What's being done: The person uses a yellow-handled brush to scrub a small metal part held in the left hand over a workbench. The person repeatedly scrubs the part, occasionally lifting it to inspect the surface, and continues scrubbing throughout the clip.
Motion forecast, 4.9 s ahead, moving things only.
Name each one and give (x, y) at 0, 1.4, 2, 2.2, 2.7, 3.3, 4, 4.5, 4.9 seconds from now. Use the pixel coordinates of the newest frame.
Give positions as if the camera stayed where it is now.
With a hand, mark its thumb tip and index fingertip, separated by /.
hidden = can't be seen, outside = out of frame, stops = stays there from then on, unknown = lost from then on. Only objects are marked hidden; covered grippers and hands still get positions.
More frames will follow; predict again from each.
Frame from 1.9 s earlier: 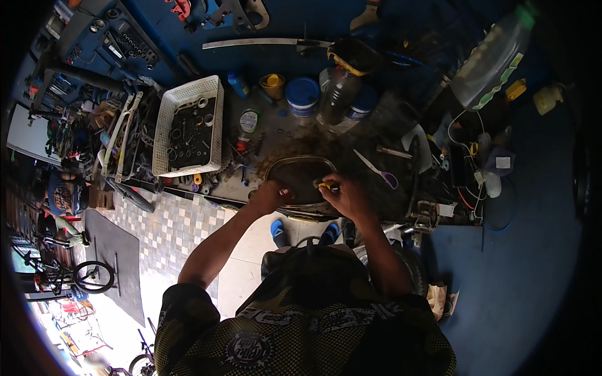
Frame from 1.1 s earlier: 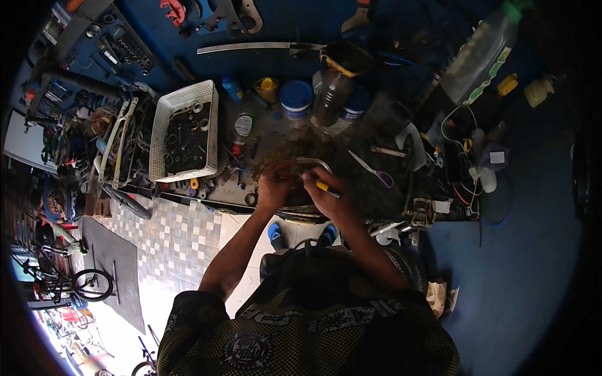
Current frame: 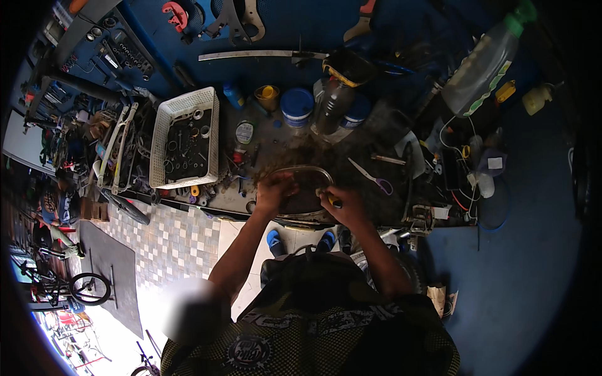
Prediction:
yellow-handled brush: (330, 198) (328, 194) (323, 203) (333, 193) (330, 194) (316, 221) (328, 209) (310, 220) (320, 208)
small metal nut: (292, 188) (292, 186) (296, 190) (295, 191) (297, 185) (326, 173) (354, 194) stops
small metal nut: hidden hidden hidden hidden hidden hidden hidden (275, 198) (288, 192)
left hand: (290, 180)/(290, 174) (290, 186)/(290, 174) (295, 183)/(297, 178) (295, 186)/(296, 177) (292, 185)/(292, 172) (323, 182)/(327, 177) (281, 206)/(289, 198) (275, 203)/(284, 196) (291, 188)/(294, 181)
right hand: (321, 199)/(325, 195) (307, 188)/(308, 188) (315, 201)/(319, 197) (317, 189)/(320, 190) (311, 188)/(314, 190) (307, 217)/(311, 210) (316, 205)/(321, 201) (301, 216)/(306, 208) (311, 202)/(313, 201)

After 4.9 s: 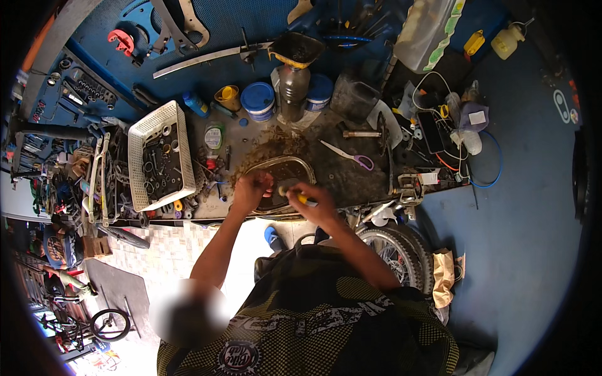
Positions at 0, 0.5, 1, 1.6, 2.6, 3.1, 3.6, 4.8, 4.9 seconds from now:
yellow-handled brush: (301, 197) (314, 176) (312, 183) (311, 185) (294, 218) (315, 193) (308, 192) (295, 183) (293, 184)
small metal nut: (267, 187) (281, 168) (273, 178) (274, 185) (317, 171) hidden hidden (336, 176) (336, 176)
small metal cone nut: hidden hidden hidden hidden hidden hidden (269, 204) (271, 177) (272, 178)
left hand: (269, 183)/(271, 176) (280, 170)/(281, 157) (273, 175)/(276, 166) (280, 186)/(273, 172) (315, 175)/(323, 169) (283, 206)/(281, 187) (267, 215)/(270, 211) (268, 178)/(266, 160) (270, 178)/(266, 160)
right hand: (290, 193)/(293, 192) (296, 167)/(299, 168) (298, 184)/(303, 182) (292, 182)/(296, 183) (285, 216)/(286, 207) (301, 191)/(303, 183) (295, 191)/(298, 183) (278, 180)/(284, 178) (280, 178)/(286, 179)

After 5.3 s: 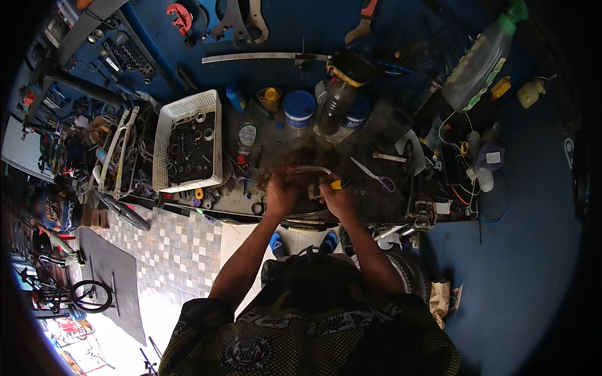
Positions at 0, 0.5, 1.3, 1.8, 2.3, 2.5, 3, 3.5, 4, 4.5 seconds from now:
yellow-handled brush: (334, 185) (325, 202) (322, 191) (319, 188) (326, 186) (337, 181) (324, 198) (322, 190) (323, 185) (338, 182)
right hand: (320, 180)/(319, 182) (315, 202)/(322, 192) (310, 186)/(313, 181) (307, 184)/(314, 182) (313, 177)/(318, 180) (321, 175)/(320, 181) (315, 199)/(322, 189) (310, 183)/(311, 176) (310, 181)/(315, 176) (327, 175)/(322, 174)

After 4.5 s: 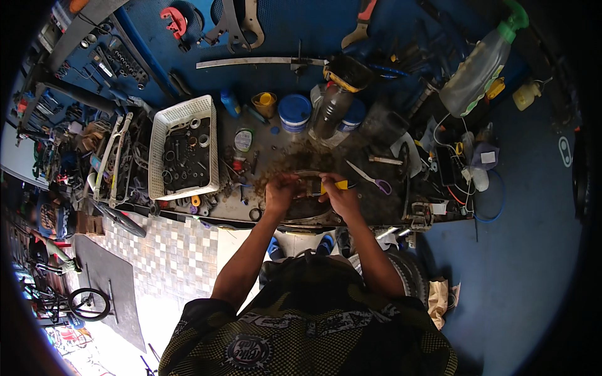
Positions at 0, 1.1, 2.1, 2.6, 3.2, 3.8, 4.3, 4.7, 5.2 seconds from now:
yellow-handled brush: (335, 186) (324, 189) (325, 179) (320, 194) (327, 189) (325, 203) (314, 226) (332, 208) (334, 196)
small metal cone nut: (298, 188) (294, 187) (298, 183) (299, 187) (294, 184) (294, 183) (347, 185) (355, 184) (355, 184)
left hand: (296, 182)/(296, 175) (290, 182)/(290, 169) (292, 184)/(294, 170) (295, 181)/(297, 176) (290, 190)/(290, 170) (291, 184)/(294, 172) (340, 187)/(343, 183) (296, 184)/(296, 179) (274, 223)/(276, 215)
right hand: (323, 179)/(319, 179) (307, 182)/(312, 181) (310, 172)/(311, 179) (309, 196)/(314, 188) (310, 186)/(311, 185) (314, 203)/(318, 198) (305, 223)/(308, 215) (321, 204)/(324, 197) (322, 192)/(325, 185)

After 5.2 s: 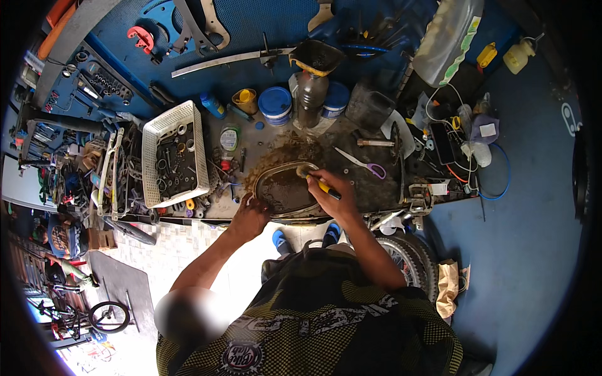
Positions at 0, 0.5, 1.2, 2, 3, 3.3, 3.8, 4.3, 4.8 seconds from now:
yellow-handled brush: (323, 186) (318, 189) (313, 189) (313, 185) (309, 218) (311, 212) (343, 181) (350, 187) (342, 187)
small metal washer: (263, 204) (279, 183) (282, 179) (278, 185) (313, 171) (333, 153) hidden hidden hidden
left hand: (268, 219)/(270, 210) (276, 182)/(276, 173) (276, 182)/(277, 168) (276, 183)/(271, 161) (310, 174)/(312, 173) (333, 158)/(334, 155) (292, 207)/(275, 182) (337, 202)/(315, 172) (308, 223)/(298, 201)
right hand: (309, 183)/(312, 176) (302, 188)/(305, 185) (297, 187)/(300, 184) (296, 182)/(299, 177) (301, 218)/(305, 210) (302, 212)/(306, 203) (325, 172)/(326, 164) (333, 178)/(334, 171) (323, 181)/(325, 174)

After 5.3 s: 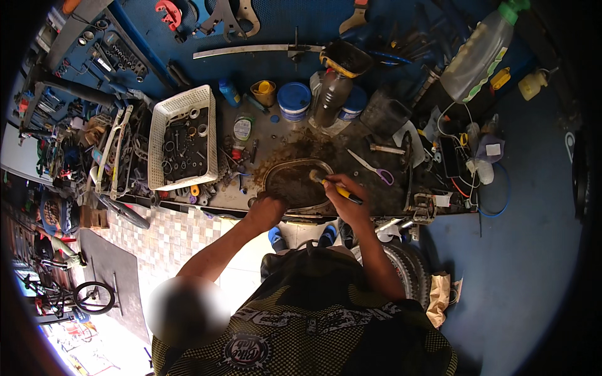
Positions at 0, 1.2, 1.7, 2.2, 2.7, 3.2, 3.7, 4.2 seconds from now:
yellow-handled brush: (341, 191) (332, 185) (326, 186) (332, 180) (329, 191) (322, 196) (323, 185) (316, 180)
small dark metal part: (277, 201) (293, 176) (299, 177) (308, 175) (290, 177) (293, 179) (293, 175) (296, 173)
left hand: (285, 211)/(281, 209) (292, 175)/(295, 164) (298, 176)/(299, 162) (306, 177)/(306, 164) (293, 175)/(293, 172) (293, 176)/(294, 168) (293, 174)/(293, 158) (292, 170)/(290, 155)
right hand: (326, 185)/(327, 179) (315, 178)/(318, 177) (314, 181)/(321, 180) (321, 173)/(324, 179) (317, 187)/(316, 183) (315, 198)/(323, 186) (307, 181)/(306, 177) (304, 176)/(311, 174)

